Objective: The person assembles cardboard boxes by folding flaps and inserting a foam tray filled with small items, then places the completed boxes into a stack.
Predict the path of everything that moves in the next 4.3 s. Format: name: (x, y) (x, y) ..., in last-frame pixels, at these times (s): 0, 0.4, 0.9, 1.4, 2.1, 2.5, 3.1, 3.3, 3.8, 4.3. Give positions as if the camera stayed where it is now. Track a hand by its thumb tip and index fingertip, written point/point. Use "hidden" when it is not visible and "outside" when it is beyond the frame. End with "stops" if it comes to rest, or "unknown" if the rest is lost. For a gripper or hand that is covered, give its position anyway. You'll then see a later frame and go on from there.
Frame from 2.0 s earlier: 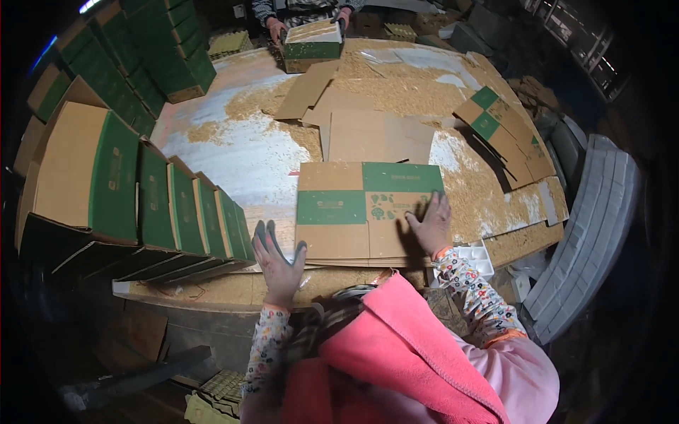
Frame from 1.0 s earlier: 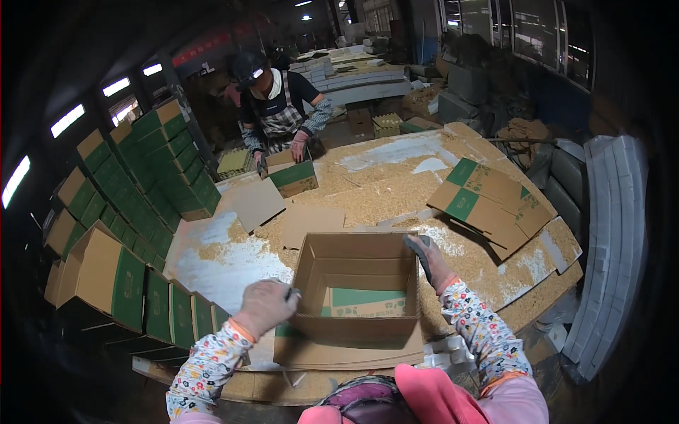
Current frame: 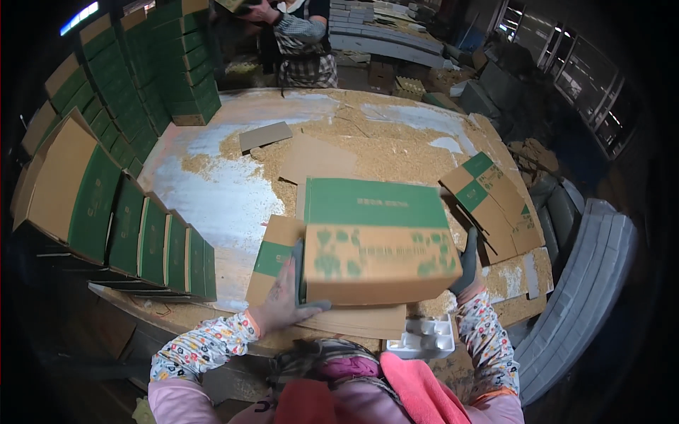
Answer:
green and brown cardboard box: (379, 244) (343, 268) (285, 279) (299, 277) (328, 266) (370, 282) (350, 262) (337, 262) (362, 249) (356, 248)
white foam tray filled with husks: hidden hidden (506, 231) (506, 231) (484, 236) (385, 226) (368, 254) stops
pile of flattened cartons: (491, 207) (491, 207) (487, 196) (457, 156) stops
brown cardboard sheet: (392, 208) (392, 208) (392, 208) (392, 208) (392, 208) (392, 208) (392, 208) (410, 193) (368, 233) (355, 249)
left hand: (313, 303)/(306, 272) (292, 237)/(285, 212) (244, 239)/(236, 216) (256, 237)/(254, 217) (283, 221)/(287, 214) (323, 189)/(336, 197) (313, 220)/(308, 211) (302, 222)/(292, 210) (335, 266)/(336, 237) (335, 273)/(321, 253)
right hand: (459, 242)/(431, 229) (407, 253)/(408, 239) (494, 229)/(501, 226) (514, 249)/(523, 258) (496, 262)/(487, 255) (431, 226)/(426, 219) (417, 217)/(432, 215) (423, 193)/(424, 191) (349, 279)/(346, 266) (359, 281)/(361, 251)

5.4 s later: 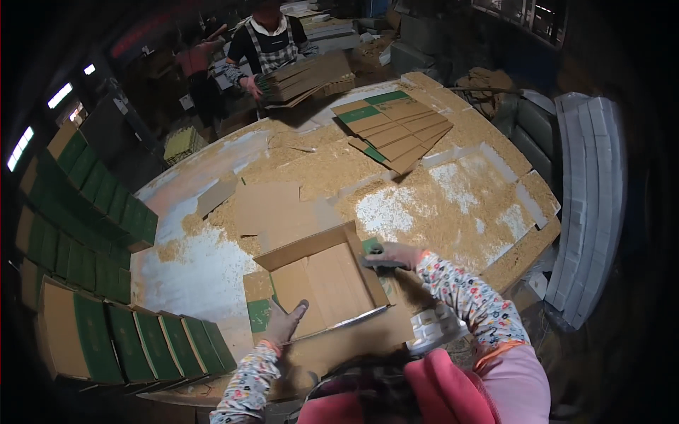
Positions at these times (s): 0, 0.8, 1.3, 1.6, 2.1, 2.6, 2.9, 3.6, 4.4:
green and brown cardboard box: (321, 284) (81, 217) hidden (36, 299) (70, 250) (73, 239) (77, 229) (96, 186) (96, 186)
green and brown cardboard box: (334, 339) (334, 339) (334, 339) (334, 339) (334, 339) (334, 339) (315, 308) (404, 275) (465, 207)
stack of green boxes: (127, 341) (127, 341) (127, 341) (110, 329) (116, 270) (117, 277) (109, 254) stops
right hand: (363, 259)/(365, 246) (132, 213)/(125, 231) unknown

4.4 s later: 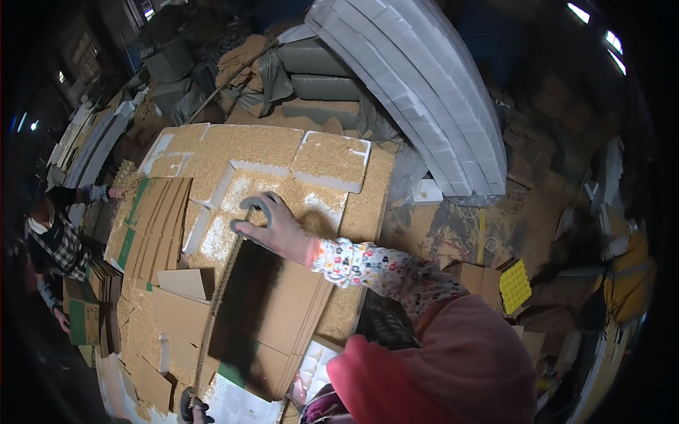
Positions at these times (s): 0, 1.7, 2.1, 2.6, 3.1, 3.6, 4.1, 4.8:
green and brown cardboard box: (217, 307) (269, 271) (273, 265) (239, 328) (245, 348) (229, 324) (265, 317) (215, 323)
white foam tray filled with husks: (331, 159) (331, 159) (331, 159) (331, 159) (331, 159) (278, 206) (225, 284) (217, 332)
brown cardboard sheet: hidden (213, 361) (213, 361) (213, 361) (213, 361) (213, 361) (213, 361) (170, 321)
empty white foam tray: (316, 371) (317, 377) outside outside stops
left hand: (200, 394)/(182, 383) (340, 386)/(332, 378) outside (194, 341)/(181, 337) (191, 368)/(185, 366) (190, 353)/(174, 345) (184, 320)/(180, 312) (193, 363)/(177, 351)
right hand: (242, 228)/(252, 208) (257, 233)/(253, 226) (258, 226)/(256, 217) (264, 259)/(263, 248) (366, 166)/(365, 163) (323, 202)/(311, 192) (238, 240)/(240, 239) (183, 252)/(175, 228)

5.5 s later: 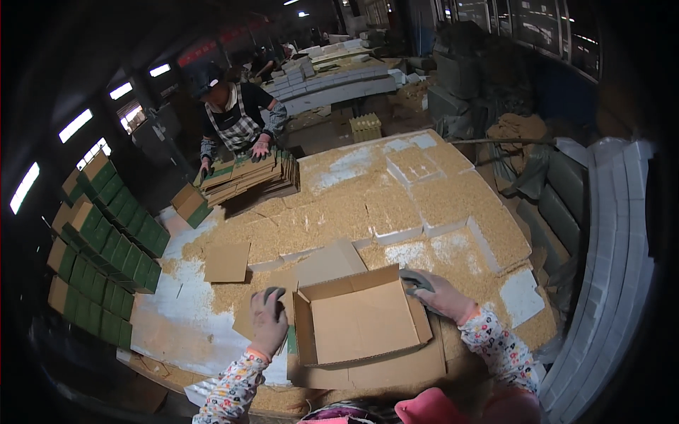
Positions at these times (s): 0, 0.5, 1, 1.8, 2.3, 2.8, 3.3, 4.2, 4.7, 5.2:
green and brown cardboard box: (361, 318) (369, 315) (241, 339) (197, 341) stops
green and brown cardboard box: (371, 371) (371, 371) (371, 371) (356, 329) (358, 314) (351, 341) (353, 328) (334, 348) (357, 315) (337, 327)
white foam tray filled with husks: (496, 235) (496, 235) (496, 235) (496, 235) (496, 235) (496, 235) (496, 235) (496, 235) (451, 245) (399, 296)
brown cardboard sheet: (361, 323) (374, 317) (244, 340) (190, 341) stops
left hand: (298, 312)/(290, 296) (348, 331)/(326, 326) (237, 394)/(241, 390) (278, 352)/(273, 339) (358, 352)/(350, 341) (315, 327)/(283, 309) (289, 338)/(276, 317) (287, 320)/(284, 309) (292, 287)/(297, 291) (305, 316)/(291, 299)
right hand: (403, 304)/(391, 284) (405, 310)/(410, 306) (257, 344)/(269, 337) (453, 308)/(462, 293) (391, 277)/(421, 246) (387, 361)/(389, 318) (385, 310)/(402, 286) (518, 264)/(510, 261) (496, 278)/(493, 265) (431, 310)/(432, 292)

